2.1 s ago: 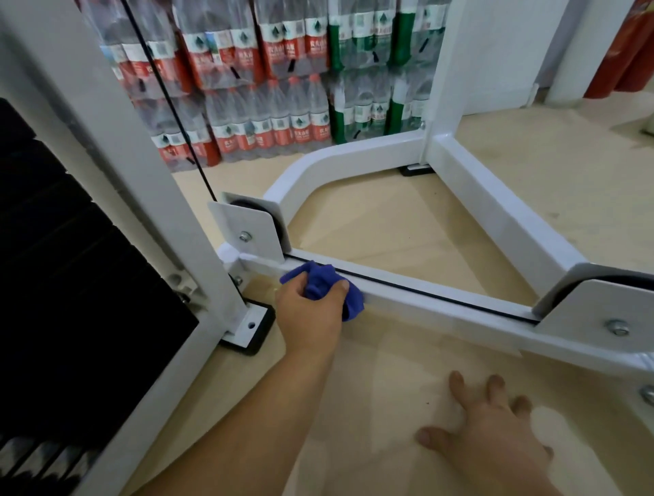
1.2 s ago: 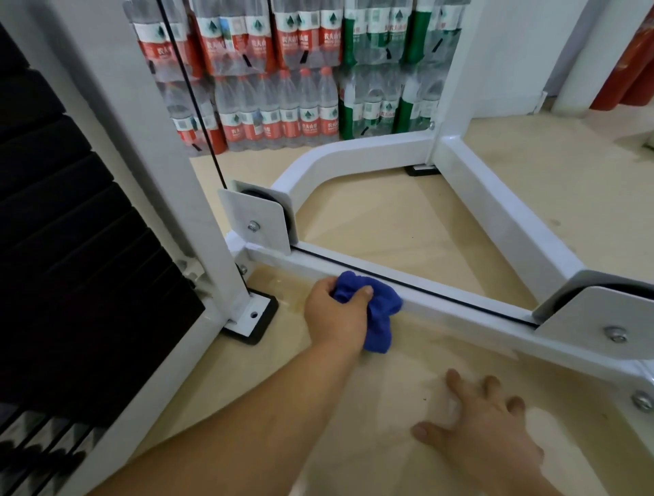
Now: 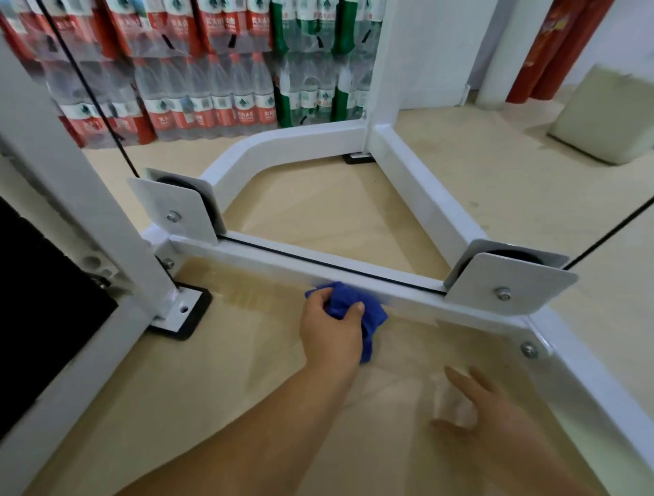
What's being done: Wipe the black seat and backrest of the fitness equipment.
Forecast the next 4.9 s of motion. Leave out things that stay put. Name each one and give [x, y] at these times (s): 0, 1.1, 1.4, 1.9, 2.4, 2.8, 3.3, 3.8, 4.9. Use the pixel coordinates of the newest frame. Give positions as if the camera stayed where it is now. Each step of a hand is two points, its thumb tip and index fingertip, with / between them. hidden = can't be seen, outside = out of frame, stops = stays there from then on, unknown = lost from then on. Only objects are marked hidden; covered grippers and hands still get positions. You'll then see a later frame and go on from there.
blue cleaning cloth: [353, 312] [422, 298] [378, 295] [278, 266] [291, 270] [347, 297] [324, 285] [199, 215] [224, 362]
left hand: [359, 304]/[339, 292] [431, 304]/[415, 269] [396, 312]/[408, 273] [294, 274]/[295, 242] [309, 278]/[308, 247] [342, 289]/[347, 250] [338, 298]/[340, 258] [194, 209]/[166, 191] [175, 398]/[170, 367]
right hand: [416, 428]/[441, 359] [441, 462]/[457, 391] [440, 466]/[454, 394] [298, 421]/[316, 331] [302, 389]/[322, 323] [299, 423]/[320, 335] [299, 417]/[319, 329] [291, 418]/[315, 330] [227, 376]/[227, 369]

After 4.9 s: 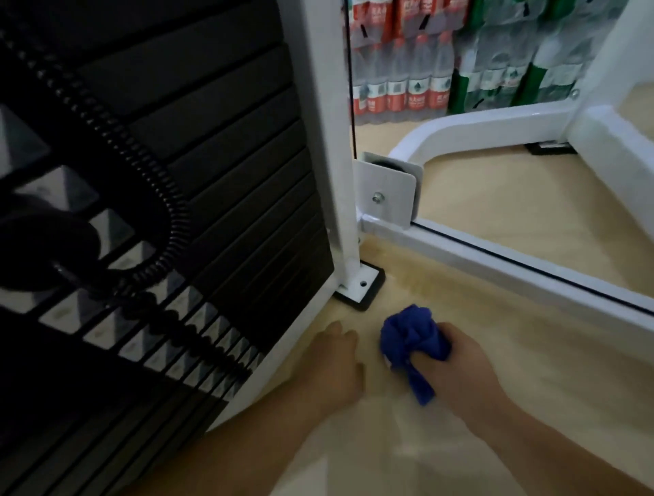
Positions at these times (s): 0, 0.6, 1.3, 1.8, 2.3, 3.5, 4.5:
blue cleaning cloth: [413, 343] [370, 274] [362, 294] [352, 302] [347, 287] [354, 300] [296, 367]
left hand: [365, 361]/[355, 332] [352, 385]/[340, 331] [351, 387]/[341, 333] [352, 387]/[340, 332] [352, 387]/[340, 332] [352, 386]/[340, 332] outside
right hand: [415, 356]/[416, 350] [356, 293]/[361, 258] [362, 315]/[345, 287] [367, 323]/[346, 307] [348, 283]/[345, 256] [365, 292]/[355, 280] [270, 367]/[281, 335]

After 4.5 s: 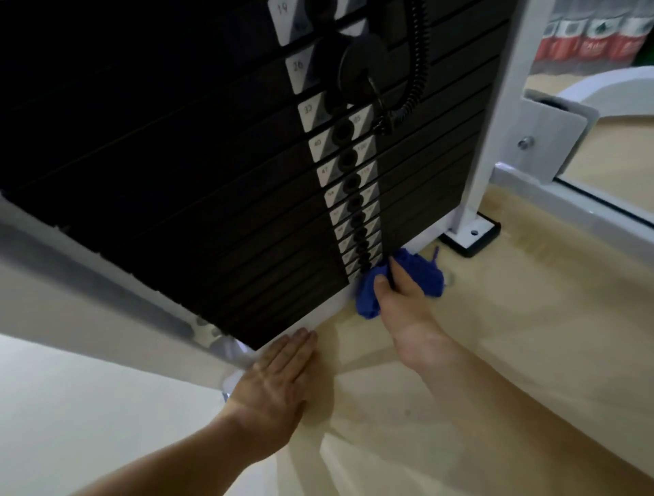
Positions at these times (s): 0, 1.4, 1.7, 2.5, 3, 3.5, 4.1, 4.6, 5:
blue cleaning cloth: [401, 281] [366, 310] [308, 353] [278, 363] [256, 370] [198, 384] [116, 357] outside outside
left hand: [300, 406]/[306, 364] [273, 476]/[293, 416] [248, 472]/[265, 423] [204, 490]/[203, 429] [191, 457]/[187, 397] [154, 436]/[153, 380] [141, 369]/[153, 327] [70, 336]/[78, 283] outside/[22, 239]
right hand: [380, 273]/[391, 253] [334, 320]/[348, 287] [279, 368]/[282, 334] unknown

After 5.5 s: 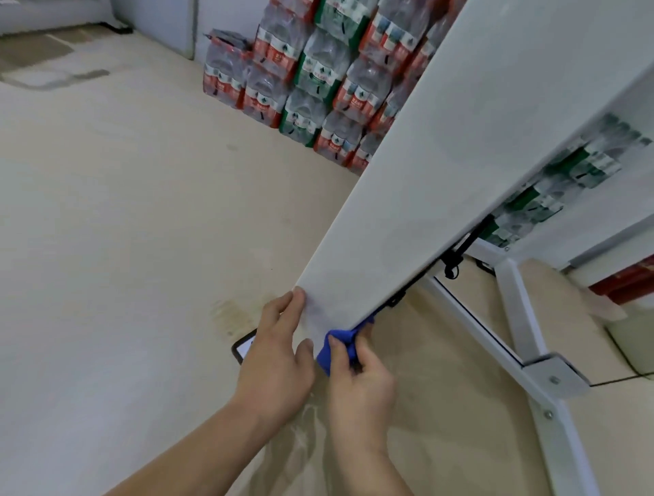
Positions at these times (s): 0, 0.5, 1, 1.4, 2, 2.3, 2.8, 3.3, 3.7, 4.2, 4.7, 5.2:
blue cleaning cloth: [341, 347] [337, 354] [298, 410] [270, 350] [282, 370] [272, 369] [278, 335] [304, 303] [346, 276] [400, 187] [518, 14] outside
left hand: [306, 338]/[300, 286] [308, 353]/[306, 316] [281, 406]/[286, 409] [286, 347]/[286, 343] [300, 368]/[303, 361] [290, 354]/[285, 348] [293, 334]/[288, 311] [325, 294]/[294, 262] [373, 272]/[343, 219] [429, 212]/[415, 127] [530, 73]/outside outside
right hand: [334, 338]/[347, 316] [332, 372]/[341, 339] [351, 367]/[342, 365] [311, 377]/[347, 331] [300, 383]/[330, 341] [304, 384]/[330, 340] [329, 369]/[326, 340] [408, 305]/[442, 257] [496, 275]/[511, 207] [598, 127]/outside outside outside

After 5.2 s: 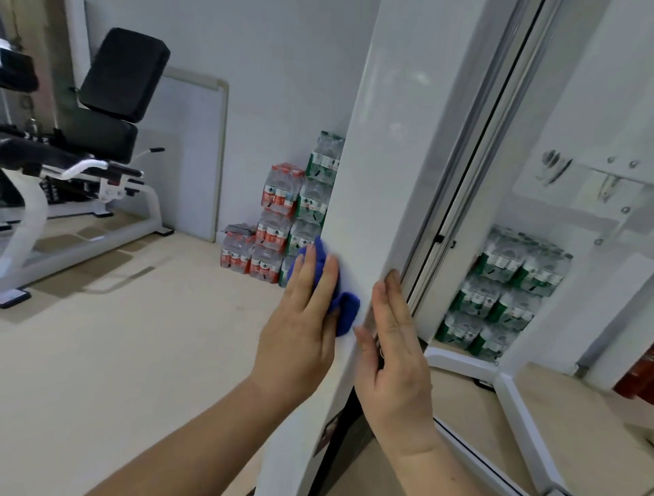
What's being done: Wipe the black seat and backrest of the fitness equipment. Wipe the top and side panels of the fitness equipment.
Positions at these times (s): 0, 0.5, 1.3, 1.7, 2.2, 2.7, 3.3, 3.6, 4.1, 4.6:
blue cleaning cloth: [322, 286] [327, 227] [334, 246] [340, 192] [388, 35] outside outside outside hidden hidden
left hand: [334, 305]/[329, 255] [346, 263]/[346, 212] [349, 276]/[346, 225] [361, 224]/[349, 165] [428, 72]/outside outside outside outside unknown
right hand: [360, 327]/[381, 284] [402, 260]/[414, 213] [416, 186]/[454, 134] [431, 125]/[476, 54] outside outside outside outside unknown

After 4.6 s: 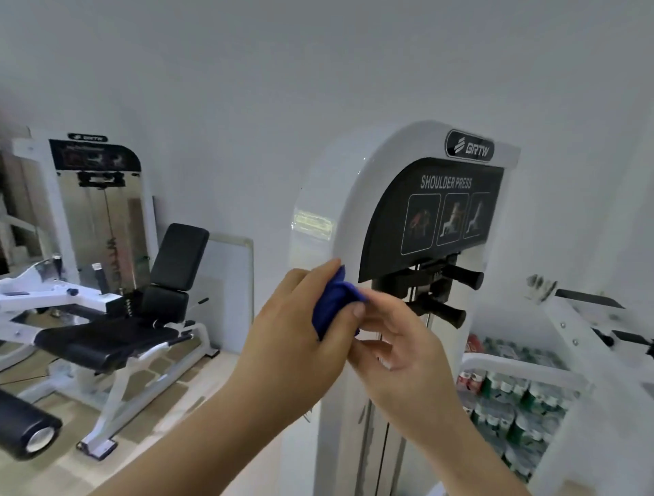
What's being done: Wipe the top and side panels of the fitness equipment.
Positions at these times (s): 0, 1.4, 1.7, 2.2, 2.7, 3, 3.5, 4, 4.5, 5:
blue cleaning cloth: [337, 305] [394, 147] [350, 177] [322, 169] [347, 129] [397, 103] [428, 116] [418, 111] [424, 114] [454, 120]
left hand: [360, 308]/[346, 257] [315, 172]/[328, 166] [302, 172]/[313, 165] [269, 158]/[296, 144] [326, 143]/[332, 107] [359, 114]/[378, 79] [399, 114]/[409, 97] [399, 116]/[407, 123] [403, 115]/[415, 88] [440, 130]/[444, 113]
right hand: [347, 338]/[350, 298] [383, 157]/[403, 122] [338, 205]/[331, 175] [309, 205]/[300, 190] [353, 143]/[343, 114] [402, 116]/[392, 94] [442, 112]/[426, 101] [433, 107]/[413, 98] [440, 115]/[422, 104] [458, 124]/[445, 109]

